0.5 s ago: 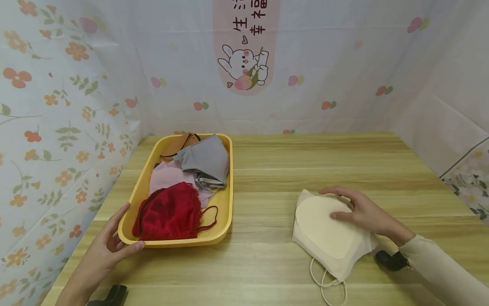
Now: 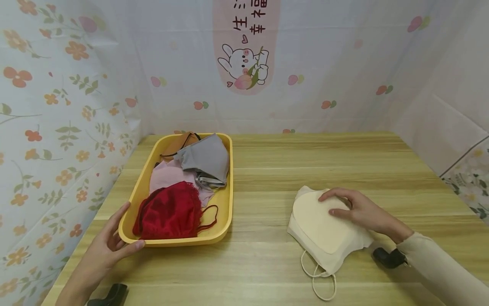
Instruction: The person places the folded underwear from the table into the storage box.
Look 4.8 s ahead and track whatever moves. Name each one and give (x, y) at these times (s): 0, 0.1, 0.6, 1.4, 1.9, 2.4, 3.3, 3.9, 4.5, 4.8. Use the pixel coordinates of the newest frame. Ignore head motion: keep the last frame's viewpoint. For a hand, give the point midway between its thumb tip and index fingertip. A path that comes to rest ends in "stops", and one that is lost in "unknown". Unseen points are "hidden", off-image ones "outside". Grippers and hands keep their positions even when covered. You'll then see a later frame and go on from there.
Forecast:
cream folded bra: (325, 227) (325, 227) (319, 222) (314, 210) (306, 196) (296, 181) (272, 158) (250, 142) (215, 148) (208, 158)
right hand: (326, 207) (325, 207) (321, 203) (317, 190) (314, 177) (306, 164) (285, 141) (266, 128) (232, 133) (224, 144)

